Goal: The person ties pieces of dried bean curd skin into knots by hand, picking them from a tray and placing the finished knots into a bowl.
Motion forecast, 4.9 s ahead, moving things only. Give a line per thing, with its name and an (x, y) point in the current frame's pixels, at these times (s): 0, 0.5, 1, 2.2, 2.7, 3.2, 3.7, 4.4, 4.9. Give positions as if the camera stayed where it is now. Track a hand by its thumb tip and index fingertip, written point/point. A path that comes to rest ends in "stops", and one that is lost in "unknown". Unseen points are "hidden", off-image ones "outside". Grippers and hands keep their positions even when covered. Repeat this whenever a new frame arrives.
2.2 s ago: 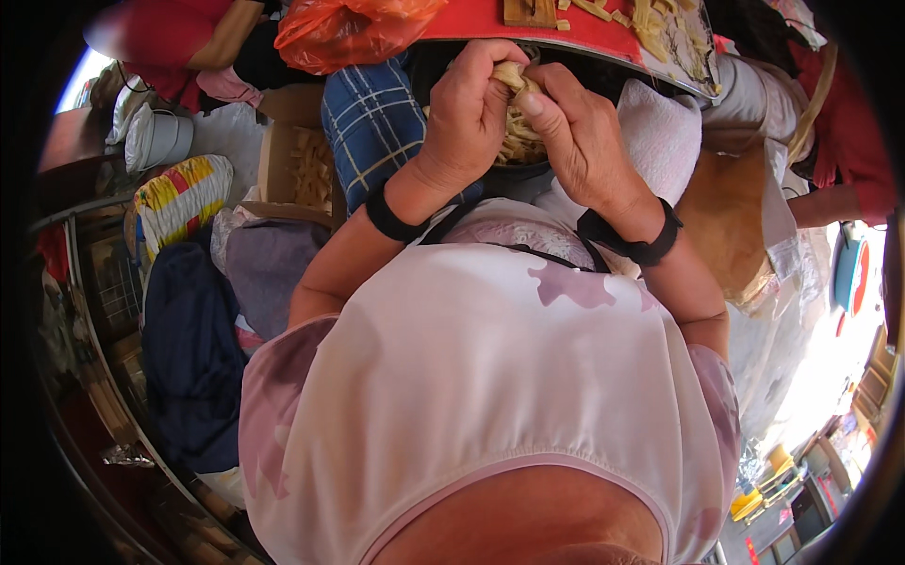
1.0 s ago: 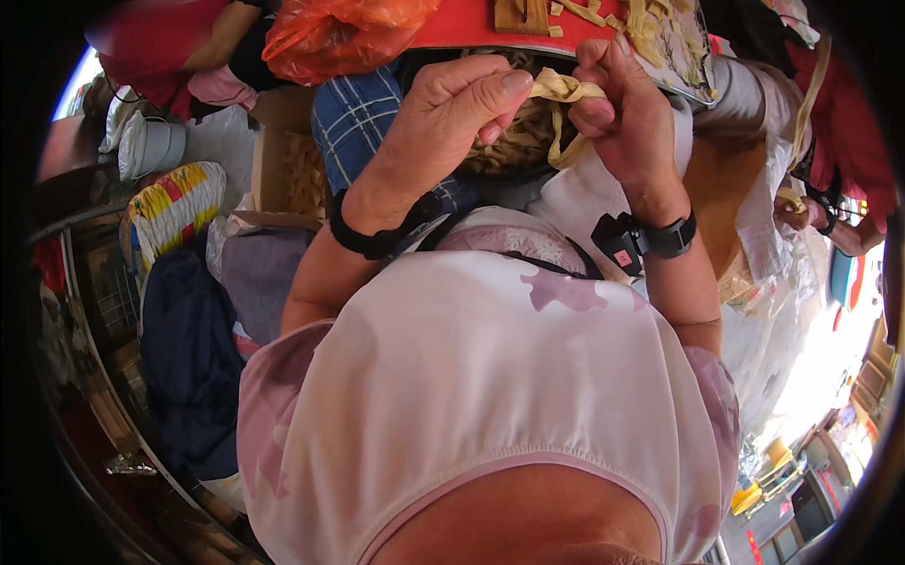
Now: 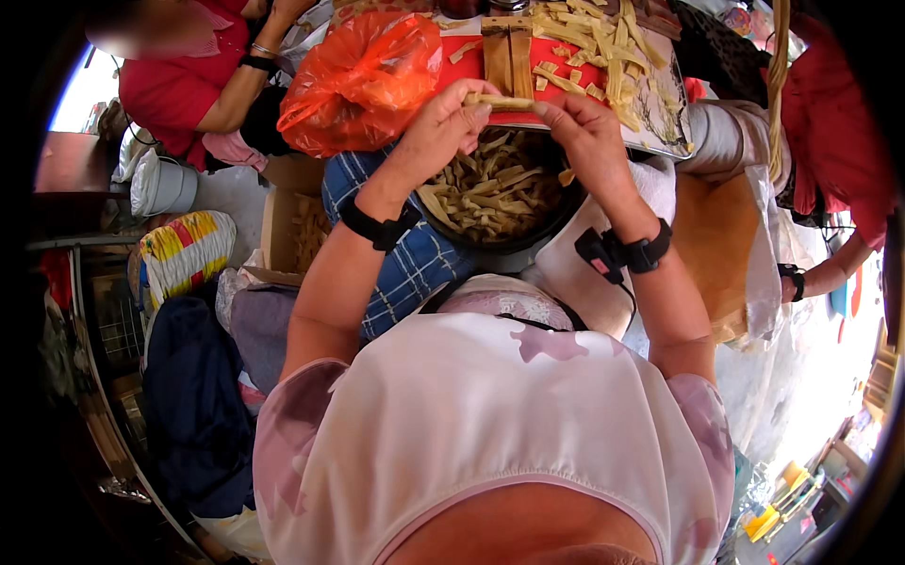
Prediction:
long strip of dried bean curd skin: (509, 103) (507, 58) (506, 97) (501, 145) (523, 124) (517, 149) (499, 133) (537, 82) (592, 157)
left hand: (485, 115)/(494, 106) (486, 63)/(489, 62) (493, 130)/(499, 128) (506, 156)/(515, 156) (519, 142)/(514, 134) (505, 156)/(505, 130) (480, 126)/(482, 118) (484, 87)/(478, 82) (545, 196)/(538, 188)
right hand: (532, 122)/(533, 136) (534, 57)/(536, 69) (513, 116)/(515, 109) (521, 155)/(527, 150) (543, 113)/(537, 126) (535, 137)/(535, 142) (505, 145)/(507, 158) (542, 77)/(549, 83) (725, 110)/(686, 94)

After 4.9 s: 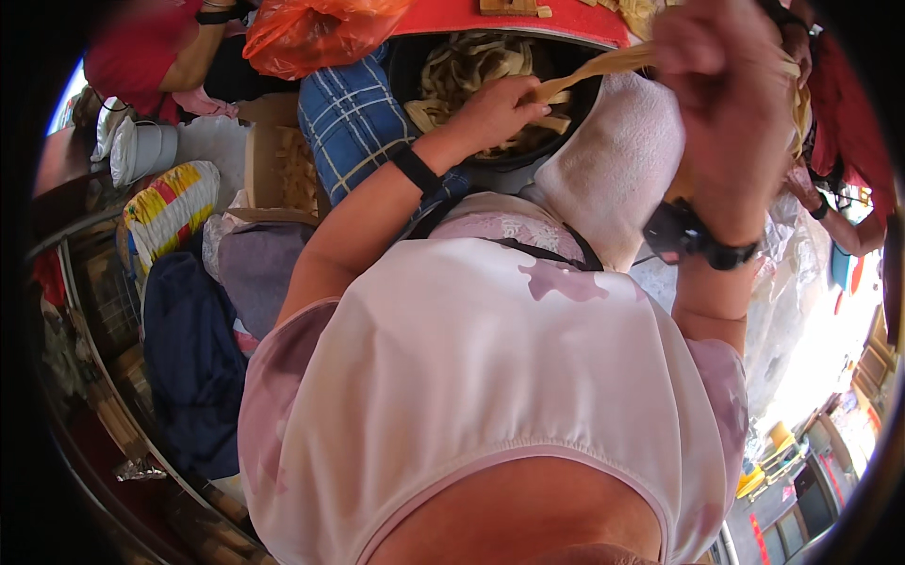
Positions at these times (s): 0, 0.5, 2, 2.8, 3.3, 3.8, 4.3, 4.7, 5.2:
long strip of dried bean curd skin: (601, 65) (599, 150) (450, 100) (510, 44) (514, 47) (489, 76) outside outside (453, 83)
left hand: (544, 110)/(537, 102) (466, 25)/(486, 26) (408, 67)/(427, 42) (502, 69)/(500, 51) (473, 51)/(464, 21) (458, 61)/(459, 54) outside outside (465, 47)/(503, 54)

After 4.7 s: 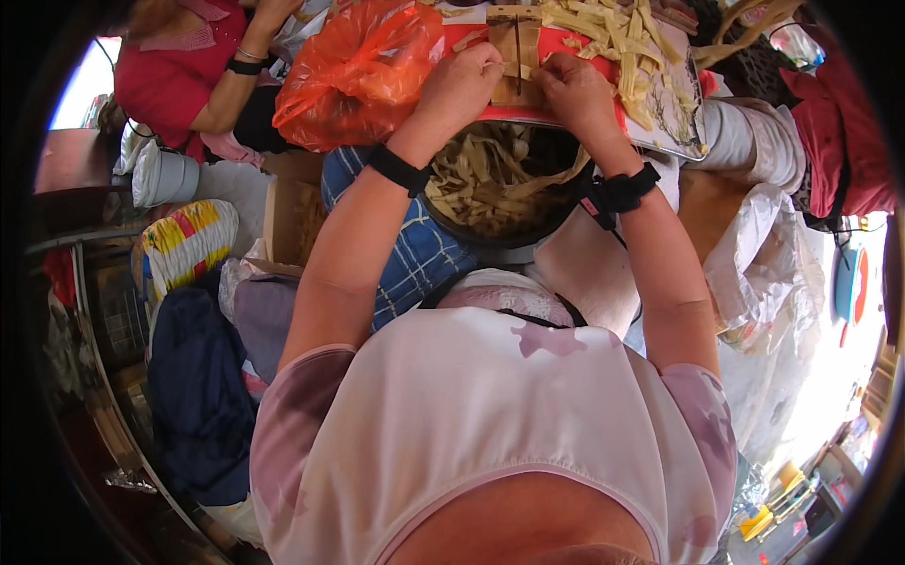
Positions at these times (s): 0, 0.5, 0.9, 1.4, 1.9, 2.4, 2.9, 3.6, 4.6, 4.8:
long strip of dried bean curd skin: (532, 72) (467, 173) (503, 146) (490, 158) (506, 148) (512, 192) (500, 136) (535, 73) (505, 157) (497, 179)
left hand: (502, 64)/(499, 60) (479, 135)/(513, 142) (494, 176)/(507, 163) (481, 163)/(492, 152) (487, 149)/(489, 140) (499, 188)/(513, 170) (472, 132)/(470, 119) (500, 65)/(495, 60) (477, 175)/(494, 154) (475, 164)/(494, 146)
right hand: (542, 67)/(547, 74) (483, 183)/(484, 168) (501, 149)/(514, 148) (502, 175)/(498, 163) (517, 172)/(511, 169) (517, 184)/(521, 194) (517, 156)/(520, 162) (539, 67)/(541, 79) (508, 150)/(508, 158) (503, 157)/(491, 179)

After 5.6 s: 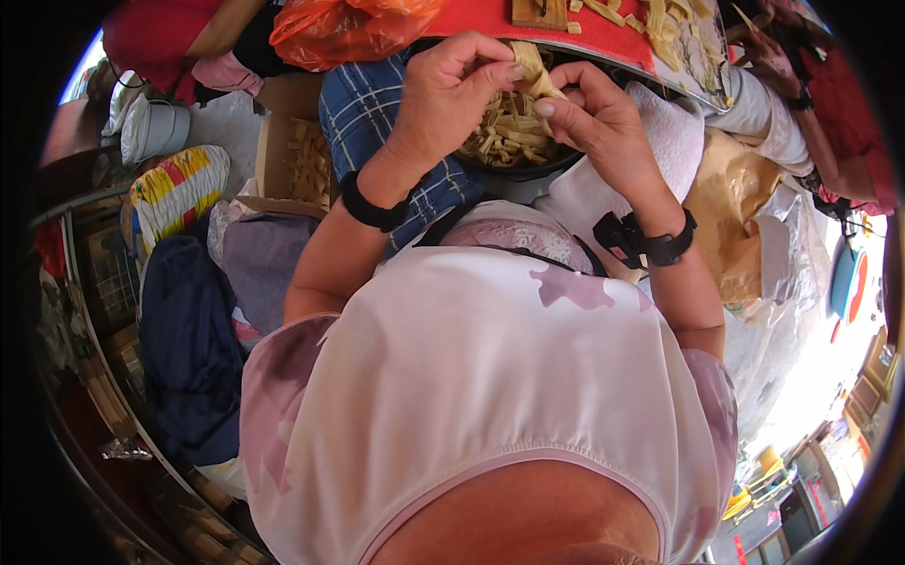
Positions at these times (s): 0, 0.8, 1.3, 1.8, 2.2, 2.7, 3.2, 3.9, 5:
long strip of dried bean curd skin: (534, 73) (522, 110) outside (574, 1) (501, 65) (529, 67) (535, 70) (561, 52) outside
left hand: (513, 68)/(510, 61) (494, 96)/(485, 90) outside (509, 12)/(503, 7) (509, 40)/(539, 56) (490, 47)/(520, 22) (528, 61)/(540, 56) (516, 48)/(512, 41) outside
right hand: (547, 103)/(548, 98) (536, 129)/(539, 134) (573, 8)/(575, 23) (583, 9)/(586, 12) (515, 73)/(514, 57) (555, 42)/(537, 58) (558, 74)/(549, 71) (635, 35)/(616, 49) outside/(575, 14)

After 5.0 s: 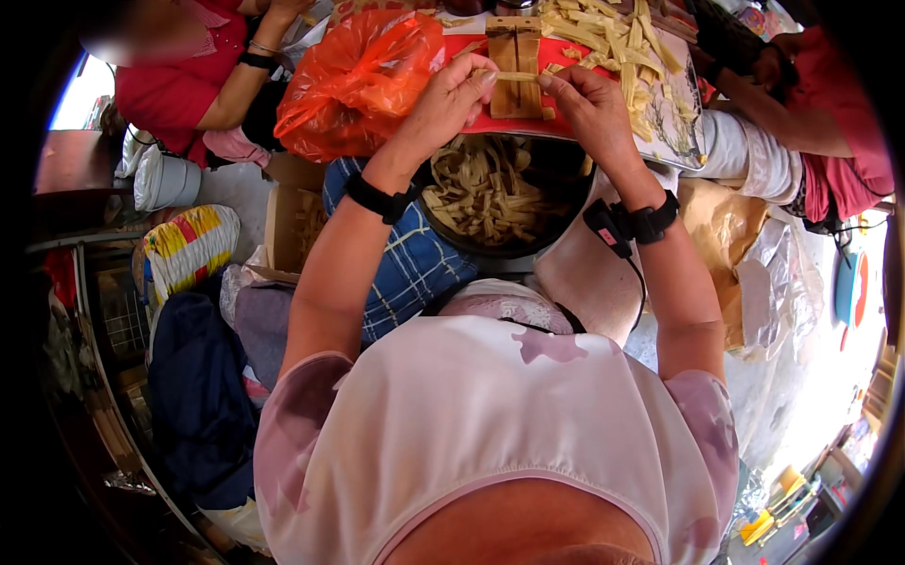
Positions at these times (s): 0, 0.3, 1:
long strip of dried bean curd skin: (518, 76) (526, 84) (497, 156)
left hand: (493, 75)/(501, 79) (494, 73)/(489, 74) (497, 162)/(505, 170)
right hand: (544, 81)/(549, 96) (538, 75)/(542, 89) (499, 173)/(487, 173)

